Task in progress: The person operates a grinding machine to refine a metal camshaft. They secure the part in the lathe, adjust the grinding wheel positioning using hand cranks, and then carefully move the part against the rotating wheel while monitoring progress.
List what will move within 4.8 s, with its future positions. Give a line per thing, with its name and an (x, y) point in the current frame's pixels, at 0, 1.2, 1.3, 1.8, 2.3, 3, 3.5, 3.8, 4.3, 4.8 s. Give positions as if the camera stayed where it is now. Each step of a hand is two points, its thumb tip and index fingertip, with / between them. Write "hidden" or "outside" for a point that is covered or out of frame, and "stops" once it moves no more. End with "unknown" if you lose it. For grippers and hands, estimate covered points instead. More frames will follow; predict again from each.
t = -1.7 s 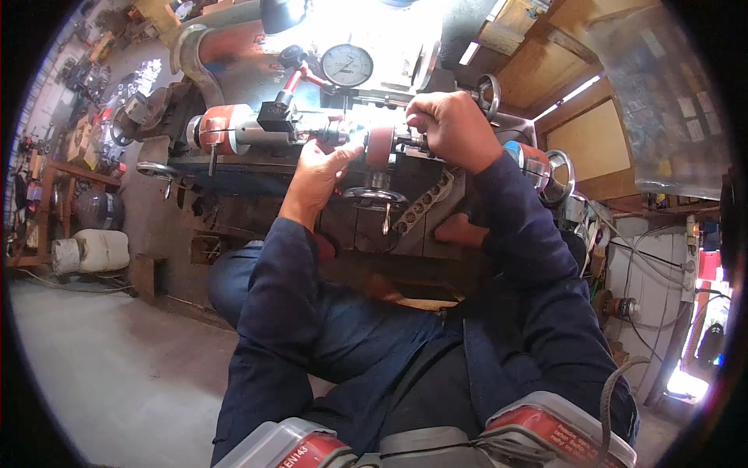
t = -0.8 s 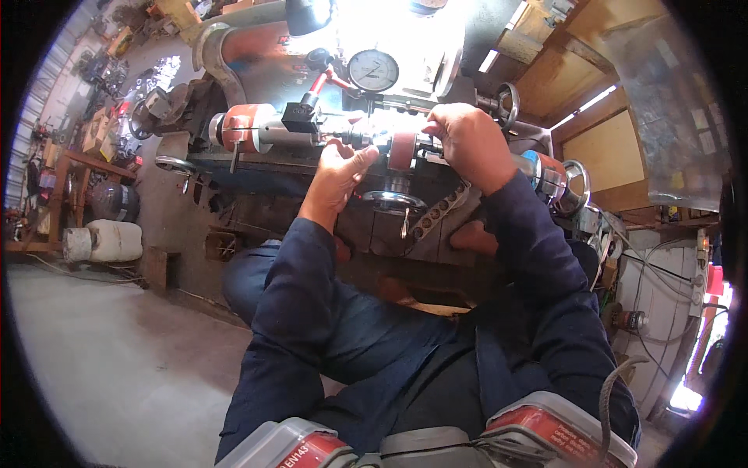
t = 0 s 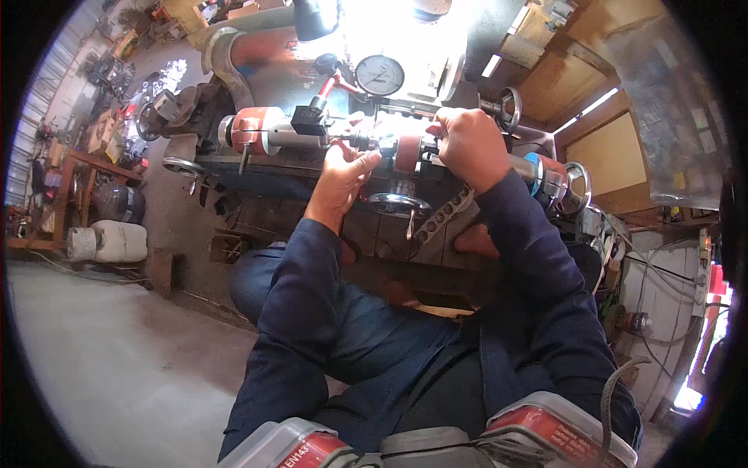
dial indicator on magnetic stand: (375, 75) (375, 75) (375, 75) (375, 75) (375, 75) (375, 75) (363, 78) (350, 79) (291, 92) (607, 201)
large spoked chrome handwheel: (575, 190) (575, 189) (574, 188) (575, 190) (573, 188) (571, 188) (565, 184) (556, 182) (572, 184) (572, 184)
left hand: (378, 151)/(366, 128) (354, 153)/(369, 158) (356, 156)/(367, 157) (359, 163)/(366, 158) (359, 161)/(366, 155) (315, 133)/(293, 112) (318, 125)/(307, 96) (306, 126)/(299, 99) (289, 100)/(278, 97) (529, 268)/(512, 221)
right hand: (445, 129)/(437, 124) (576, 216)/(576, 208) (583, 217)/(582, 212) (589, 169)/(581, 169) (576, 210)/(576, 208) (586, 201)/(580, 201) (584, 186)/(578, 185) (571, 199)/(563, 198) (563, 238)/(567, 225) (576, 269)/(617, 233)

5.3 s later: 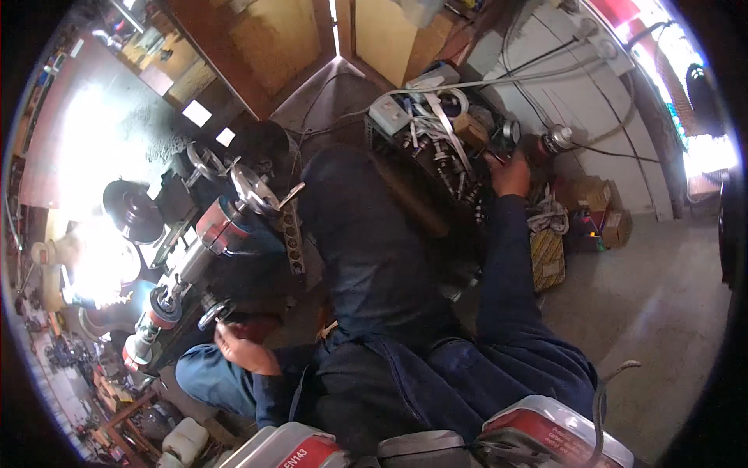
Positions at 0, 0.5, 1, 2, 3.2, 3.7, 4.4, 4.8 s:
chrome handwheel with crank handle: (215, 314) (220, 321) (226, 315) (222, 319) (248, 314) (238, 317) (220, 316) (221, 316)
small chrome handwheel: (206, 160) (206, 160) (206, 160) (224, 149) (216, 157) (218, 160) (228, 157) (239, 151)
left hand: (219, 322)/(227, 319) (197, 326)/(218, 306) (228, 307)/(214, 317) (233, 322)/(239, 310) (244, 319)/(249, 316) (261, 311)/(264, 303) (194, 319)/(213, 300) (228, 294)/(208, 310)
right hand: (489, 156)/(510, 149) (492, 163)/(512, 153) (271, 103)/(267, 92) (224, 129)/(225, 132) (222, 139)/(233, 145) (222, 145)/(234, 150) (223, 140)/(225, 139) (258, 156)/(260, 155)

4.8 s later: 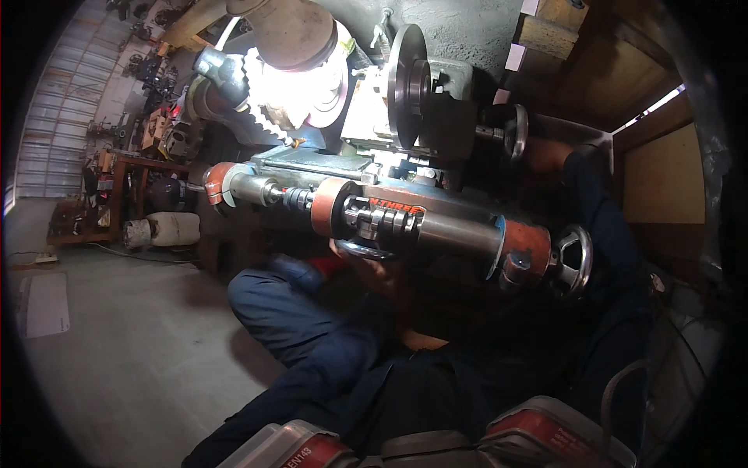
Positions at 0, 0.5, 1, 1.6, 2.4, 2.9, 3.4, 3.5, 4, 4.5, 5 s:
left hand: (393, 243)/(353, 228) (334, 226)/(361, 226) (330, 230)/(374, 226) (336, 237)/(350, 224) (341, 248)/(365, 229) (345, 238)/(359, 231) (368, 242)/(382, 233) (370, 245)/(378, 231) (327, 228)/(366, 229) (347, 234)/(383, 230) (345, 260)/(341, 225)
right hand: (524, 158)/(523, 157) (525, 147)/(530, 166) (518, 157)/(521, 174) (526, 131)/(528, 122) (527, 139)/(526, 137) (526, 141)/(529, 148) (527, 152)/(530, 161) (521, 165)/(523, 173) (521, 128)/(519, 123) (520, 178)/(517, 189) (525, 134)/(521, 126)

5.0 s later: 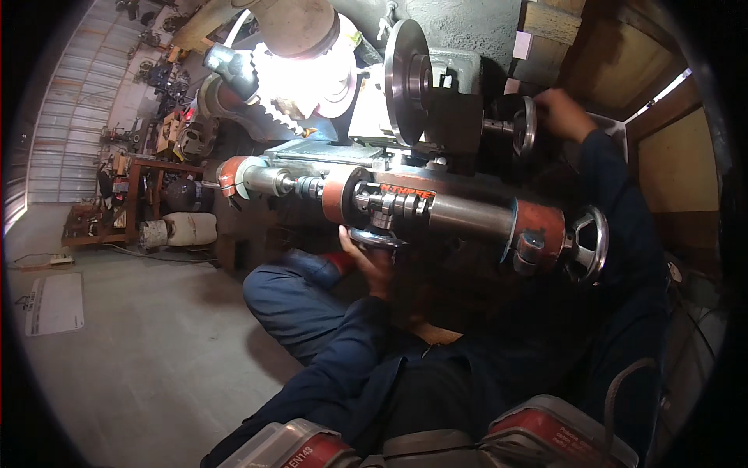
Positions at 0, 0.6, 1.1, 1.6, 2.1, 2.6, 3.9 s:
left hand: (361, 249)/(358, 215) (388, 250)/(362, 225) (348, 220)/(382, 213) (390, 236)/(361, 223) (338, 197)/(355, 188) (350, 203)/(368, 198) (390, 243)/(395, 223)
right hand: (541, 121)/(536, 112) (531, 148)/(526, 144) (551, 148)/(549, 146) (537, 145)/(528, 139) (539, 125)/(532, 113) (545, 152)/(544, 171) (544, 128)/(540, 126)

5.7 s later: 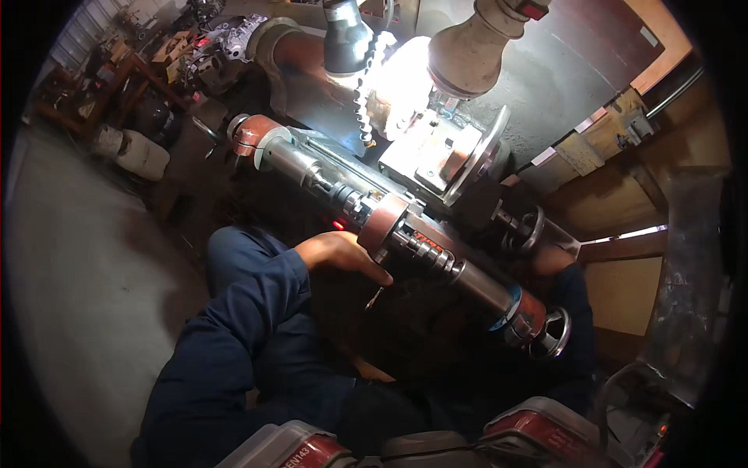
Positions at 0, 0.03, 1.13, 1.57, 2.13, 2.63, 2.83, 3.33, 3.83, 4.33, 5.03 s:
chrome handwheel with crank handle: (372, 267) (373, 266) (374, 265) (374, 272) (349, 262) (358, 259) stops
large steel disc: (479, 158) (479, 158) (479, 158) (479, 158) (479, 158) (479, 158) (479, 158) (479, 158) (479, 158) (479, 158) (495, 146)
white rag: hidden hidden hidden hidden hidden (559, 379) (559, 379) (552, 370) (613, 447) (514, 317) (447, 170)
left hand: (392, 277)/(382, 271) (392, 278)/(381, 271) (391, 278)/(371, 272) (393, 290)/(370, 264) (333, 255)/(341, 252) (341, 256)/(340, 265) (358, 261)/(359, 263) (367, 320)/(373, 319) (441, 389)/(457, 364) (525, 321)/(531, 297) (462, 168)/(468, 162)
right hand: (524, 263)/(521, 256) (523, 261)/(520, 252) (545, 223)/(542, 218) (527, 241)/(523, 238) (560, 331)/(565, 320) (536, 361)/(562, 359) (537, 373)/(556, 368) (554, 375)/(552, 376) (613, 455)/(616, 453) (533, 339)/(550, 316) (512, 144)/(496, 145)

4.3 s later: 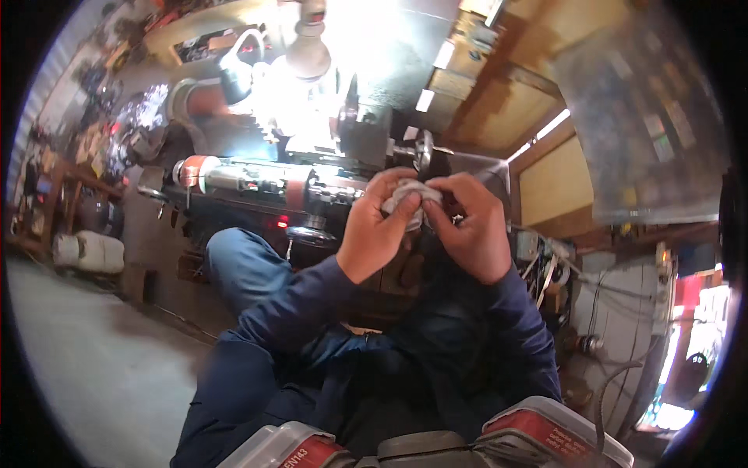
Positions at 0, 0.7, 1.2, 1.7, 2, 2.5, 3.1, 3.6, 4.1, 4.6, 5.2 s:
large steel disc: (348, 111) (369, 106) (366, 113) (372, 117) (367, 116) (365, 116) (358, 116) (353, 111) (332, 91) (347, 105) (366, 105)
white rag: (413, 199) (340, 139) (343, 139) (341, 138) (341, 139) (344, 141) (341, 144) (342, 141) (367, 126) (353, 86) hidden
left hand: (419, 195)/(419, 181) (348, 132)/(352, 126) (335, 139)/(347, 138) (334, 139)/(347, 139) (349, 154)/(341, 135) (352, 151)/(346, 135) (331, 139)/(345, 132) (333, 141)/(346, 134) (338, 122)/(353, 102) (351, 129)/(343, 120) (354, 152)/(343, 147)
right hand: (434, 206)/(436, 183) (382, 99)/(374, 106) (365, 123)/(369, 101) (369, 126)/(371, 100) (368, 112)/(369, 103) (369, 116)/(368, 111) (363, 131)/(371, 99) (366, 139)/(365, 94) (371, 151)/(360, 116) (373, 101)/(359, 89) (364, 81)/(357, 74)

